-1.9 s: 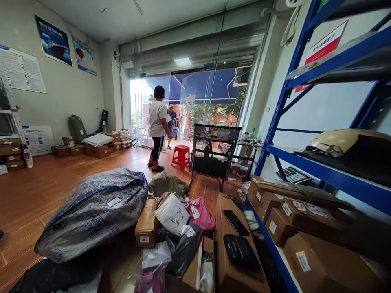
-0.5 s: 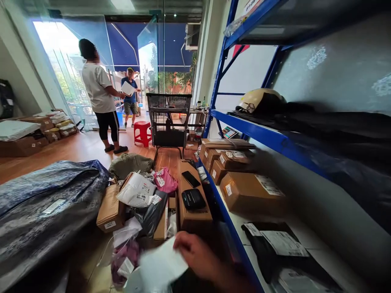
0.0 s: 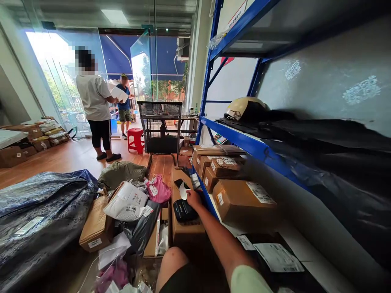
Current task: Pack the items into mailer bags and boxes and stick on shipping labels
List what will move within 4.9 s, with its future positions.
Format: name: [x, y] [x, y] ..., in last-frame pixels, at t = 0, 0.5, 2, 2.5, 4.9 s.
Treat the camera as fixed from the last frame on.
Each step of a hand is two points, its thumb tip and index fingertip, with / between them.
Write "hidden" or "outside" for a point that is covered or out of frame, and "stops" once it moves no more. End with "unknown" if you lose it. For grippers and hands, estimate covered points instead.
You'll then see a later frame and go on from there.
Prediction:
right hand: [185, 191]/[186, 190] [143, 281]/[134, 236] [103, 230]/[105, 232] [105, 226]/[110, 221] unknown

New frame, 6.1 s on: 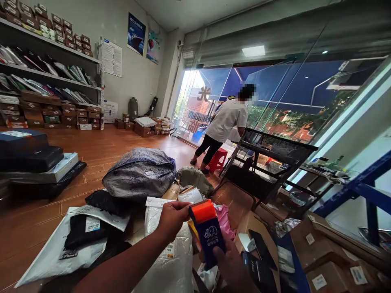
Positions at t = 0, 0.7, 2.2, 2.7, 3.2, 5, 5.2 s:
white bubble mailer: [168, 252] [168, 252] [170, 246] [174, 240] hidden hidden hidden
orange and blue tape dispenser: hidden [234, 208] [223, 239] [219, 242] [219, 243] hidden [218, 270]
left hand: [197, 206]/[194, 207] [125, 190]/[124, 190] [155, 218]/[158, 216] [162, 213]/[166, 216] unknown

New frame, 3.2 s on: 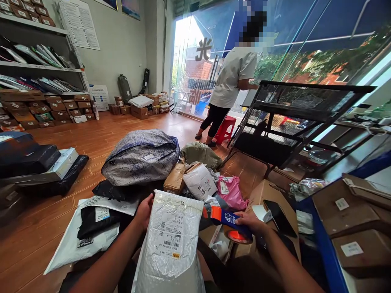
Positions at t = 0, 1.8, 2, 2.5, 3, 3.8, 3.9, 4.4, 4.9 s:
white bubble mailer: hidden hidden hidden outside outside [148, 289] [143, 284] outside outside
orange and blue tape dispenser: [230, 223] hidden outside [145, 245] [156, 219] [165, 218] [167, 216] [183, 210] [193, 196]

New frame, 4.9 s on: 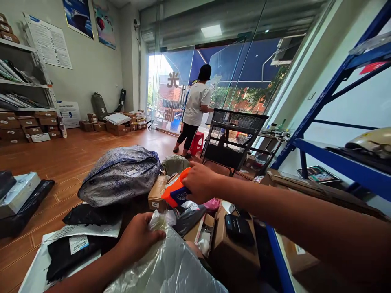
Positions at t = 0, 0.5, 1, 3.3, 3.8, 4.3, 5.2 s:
white bubble mailer: [165, 265] [182, 286] [171, 279] [177, 261] [189, 242] [173, 285] [174, 288]
orange and blue tape dispenser: [177, 190] [177, 202] [160, 232] outside hidden hidden hidden
left hand: [164, 232]/[162, 229] [161, 243]/[155, 243] [145, 249]/[153, 241] [131, 256]/[124, 263] [128, 239]/[131, 238] outside [155, 276]/[153, 246]
right hand: [188, 200]/[190, 192] [175, 207]/[182, 203] [158, 240]/[159, 241] [211, 270]/[205, 270] [225, 237]/[225, 234] outside [223, 203]/[225, 201]

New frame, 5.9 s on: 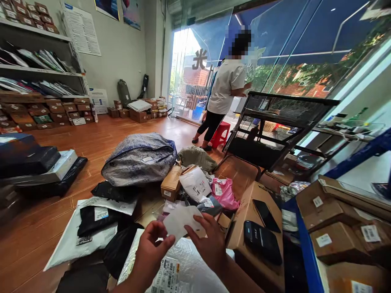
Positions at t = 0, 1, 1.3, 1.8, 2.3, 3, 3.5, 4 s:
white shipping label: [183, 222] [174, 239] [171, 243] [161, 261] [160, 241] [160, 278] [157, 280] [156, 278]
left hand: [170, 235]/[163, 233] [161, 253]/[157, 254] [160, 256]/[154, 257] [160, 264]/[157, 269] [140, 264]/[140, 267] [119, 260]/[116, 260] [125, 255]/[121, 256] [122, 253]/[119, 255]
right hand: [190, 225]/[194, 218] [179, 268]/[163, 256] [176, 268]/[163, 261] [161, 272]/[159, 261] [179, 232]/[180, 238] outside outside outside

